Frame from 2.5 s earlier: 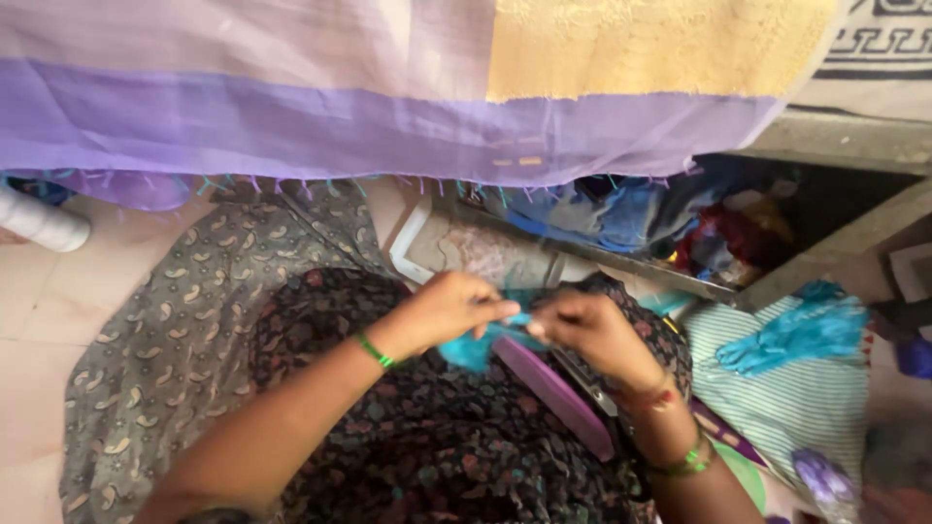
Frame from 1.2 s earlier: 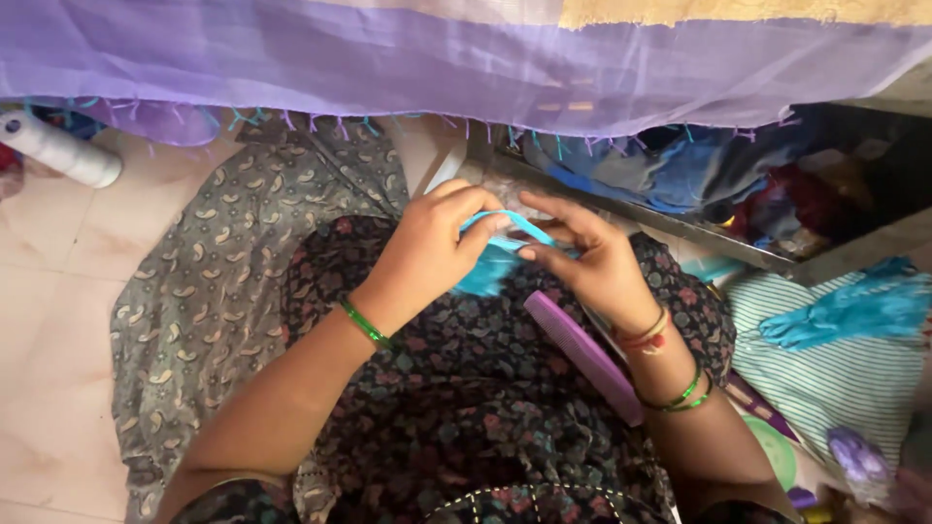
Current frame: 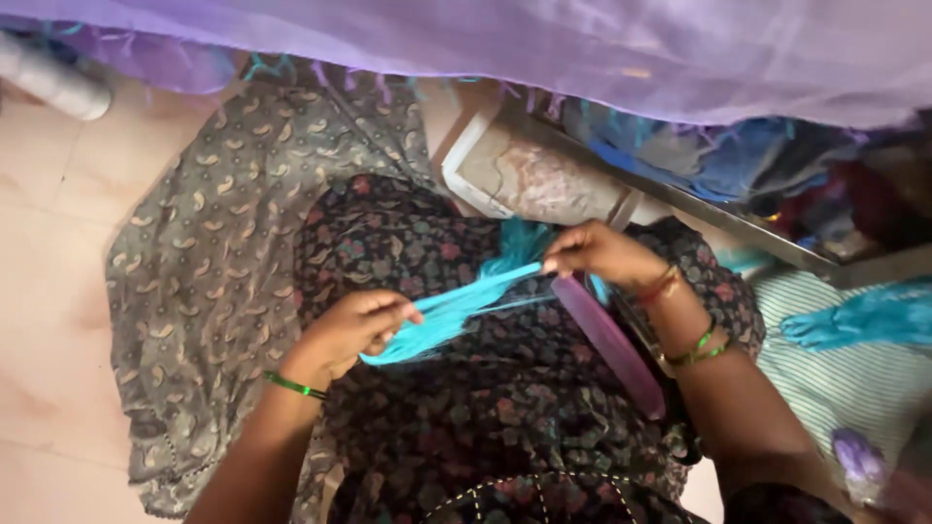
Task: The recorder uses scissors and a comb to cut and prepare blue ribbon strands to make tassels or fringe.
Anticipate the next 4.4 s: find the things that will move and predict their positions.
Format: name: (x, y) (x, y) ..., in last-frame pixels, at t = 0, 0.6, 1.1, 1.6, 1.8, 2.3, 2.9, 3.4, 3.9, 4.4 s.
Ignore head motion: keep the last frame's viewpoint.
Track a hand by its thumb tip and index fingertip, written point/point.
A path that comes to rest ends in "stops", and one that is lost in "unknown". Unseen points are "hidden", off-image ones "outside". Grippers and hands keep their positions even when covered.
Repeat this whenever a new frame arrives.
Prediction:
turquoise thread bundle: (444, 310) (406, 249) (314, 259) (113, 244) (3, 236) (557, 228) (423, 237) (396, 268) (395, 256) (406, 252)
thick turquoise thread bundle: hidden (410, 323) (322, 323) (366, 311) (371, 298) (386, 280) stops
black-handled scissors: (624, 307) (624, 307) (624, 307) (624, 307) (624, 307) (624, 307) (624, 307) (624, 307) (624, 307) (651, 364)
left hand: (407, 308)/(416, 322) (344, 271)/(358, 283) (223, 303)/(236, 310) (25, 317)/(26, 289) (153, 251)/(164, 229) (540, 223)/(535, 220) (338, 224)/(326, 212) (575, 282)/(571, 267) (597, 302)/(591, 298) (587, 242)/(581, 236)
right hand: (549, 269)/(544, 270) (391, 299)/(378, 277) (421, 322)/(425, 319) (453, 307)/(454, 307) (461, 288)/(454, 271) (569, 253)/(565, 246) (529, 243)/(521, 248) (578, 282)/(570, 282) (628, 318)/(627, 319) (667, 440)/(678, 395)

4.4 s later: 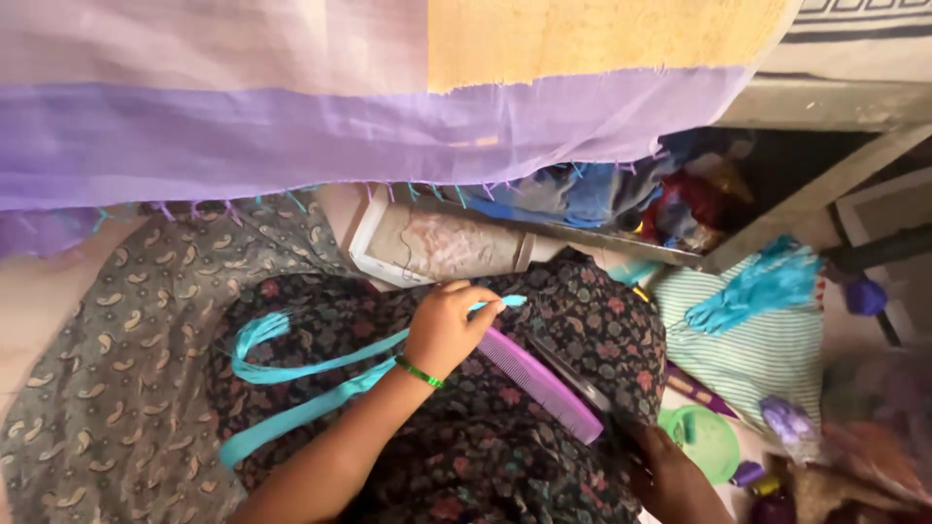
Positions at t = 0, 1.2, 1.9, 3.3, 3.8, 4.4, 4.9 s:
turquoise thread bundle: (335, 361) (288, 371) (288, 369) (461, 282) (496, 264) (492, 278) (422, 354)
black-handled scissors: (594, 396) (479, 332) (549, 349) (557, 349) stops
left hand: (499, 307)/(493, 303) (421, 261)/(416, 266) (453, 279)/(453, 280) (484, 268)/(477, 258) (479, 257)/(474, 249) (477, 273)/(467, 266) (398, 361)/(405, 383)
right hand: (629, 465)/(625, 418) (497, 390)/(496, 385) (601, 378)/(593, 358) (486, 290)/(472, 262) (524, 261)/(519, 263) (581, 284)/(575, 267) (535, 340)/(528, 341)

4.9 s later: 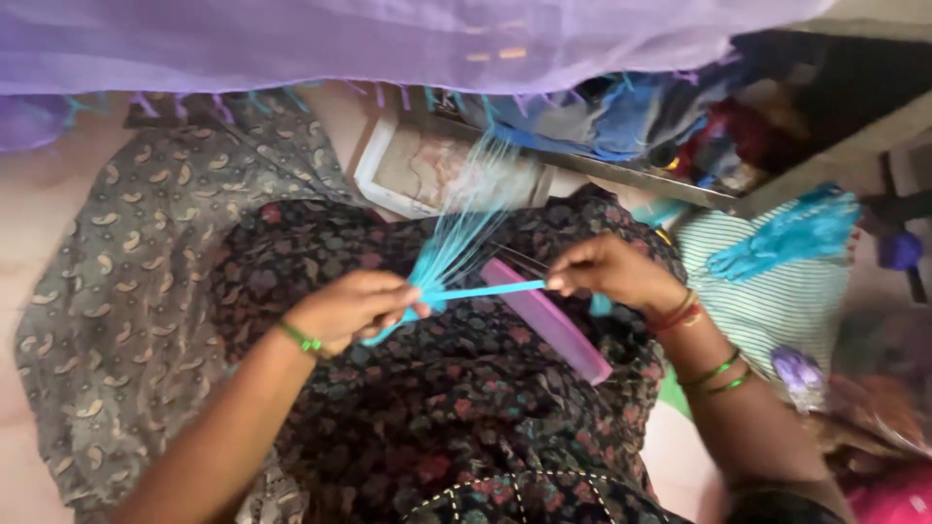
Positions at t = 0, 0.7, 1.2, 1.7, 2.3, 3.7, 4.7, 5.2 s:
turquoise thread bundle: (437, 288) (261, 281) (171, 332) (297, 294) (493, 234) (314, 305) (292, 316) (273, 316)
thin turquoise thread strand: hidden hidden (242, 351) (310, 306) (277, 281) stops
black-handled scissors: (584, 287) (584, 287) (584, 287) (584, 287) (584, 287) (584, 287) (540, 304) (544, 294)
left hand: (412, 294)/(419, 317) (233, 300)/(255, 308) (76, 397)/(88, 394) outside (486, 204)/(484, 201) (517, 283)/(511, 280) (458, 222)/(463, 225) (454, 216)/(450, 215)
right hand: (555, 278)/(548, 278) (275, 338)/(261, 320) (351, 298)/(356, 301) (403, 270)/(401, 265) (509, 222)/(504, 216) (542, 282)/(538, 283) (554, 372)/(562, 359) (552, 362)/(567, 347)

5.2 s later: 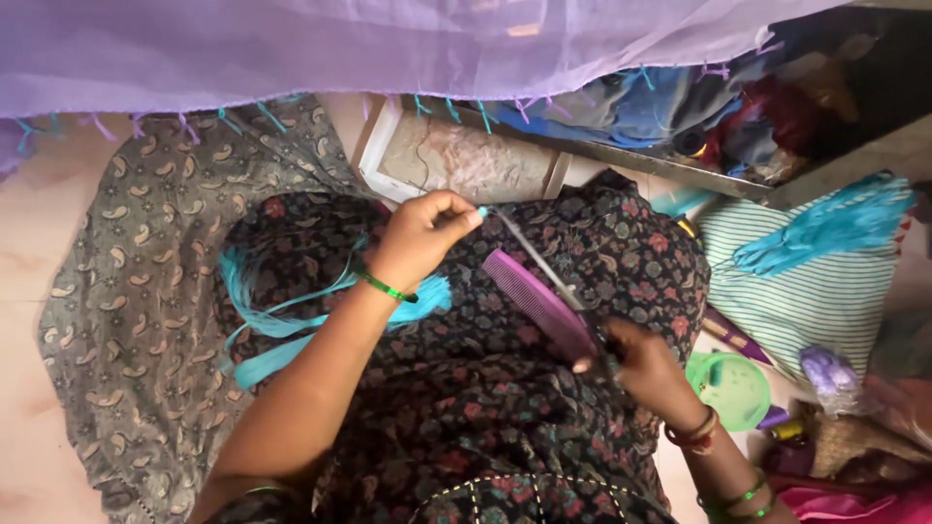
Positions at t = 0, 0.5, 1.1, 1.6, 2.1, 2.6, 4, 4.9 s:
turquoise thread bundle: (299, 325) (299, 323) (294, 329) (291, 327) (295, 324) (303, 326) (303, 321) (320, 327)
black-handled scissors: (574, 303) (549, 292) (550, 298) (569, 307) (579, 311) (571, 318) (622, 277) (617, 268)
left hand: (478, 220)/(475, 218) (482, 219)/(482, 218) (477, 231)/(476, 228) (473, 225)/(473, 224) (476, 226)/(482, 232) (499, 235)/(504, 237) (499, 247)/(497, 241) (546, 321)/(547, 316)
right hand: (579, 368)/(594, 352) (555, 365)/(568, 348) (553, 368)/(568, 340) (574, 376)/(586, 351) (582, 377)/(599, 357) (579, 386)/(591, 367) (642, 343)/(650, 311) (565, 316)/(561, 310)

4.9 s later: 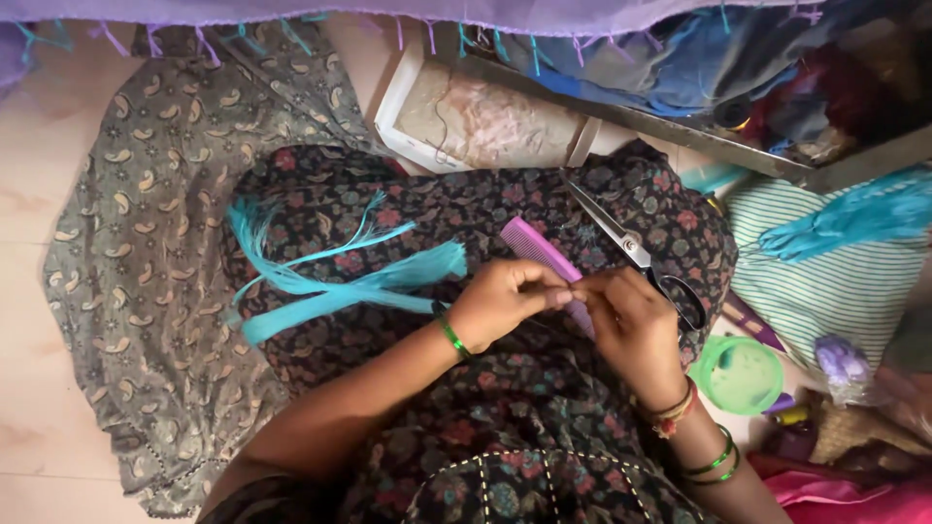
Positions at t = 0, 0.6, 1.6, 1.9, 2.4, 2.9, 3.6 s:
turquoise thread bundle: (332, 288) (356, 288) (355, 286) (356, 281) (352, 281) (358, 279) (376, 253)
thin metal needle: hidden hidden hidden hidden (737, 353) (731, 319) hidden
left hand: (566, 297)/(566, 292) (560, 279)/(556, 269) (564, 271)/(559, 264) (566, 270)/(562, 263) (563, 270)/(559, 263) (584, 289)/(580, 283) (577, 284)/(576, 278)
right hand: (587, 293)/(583, 287) (800, 330)/(799, 325) (725, 356)/(729, 358) (754, 372)/(755, 353) (755, 365)/(751, 357) (754, 329)/(765, 310) (843, 216)/(842, 208)

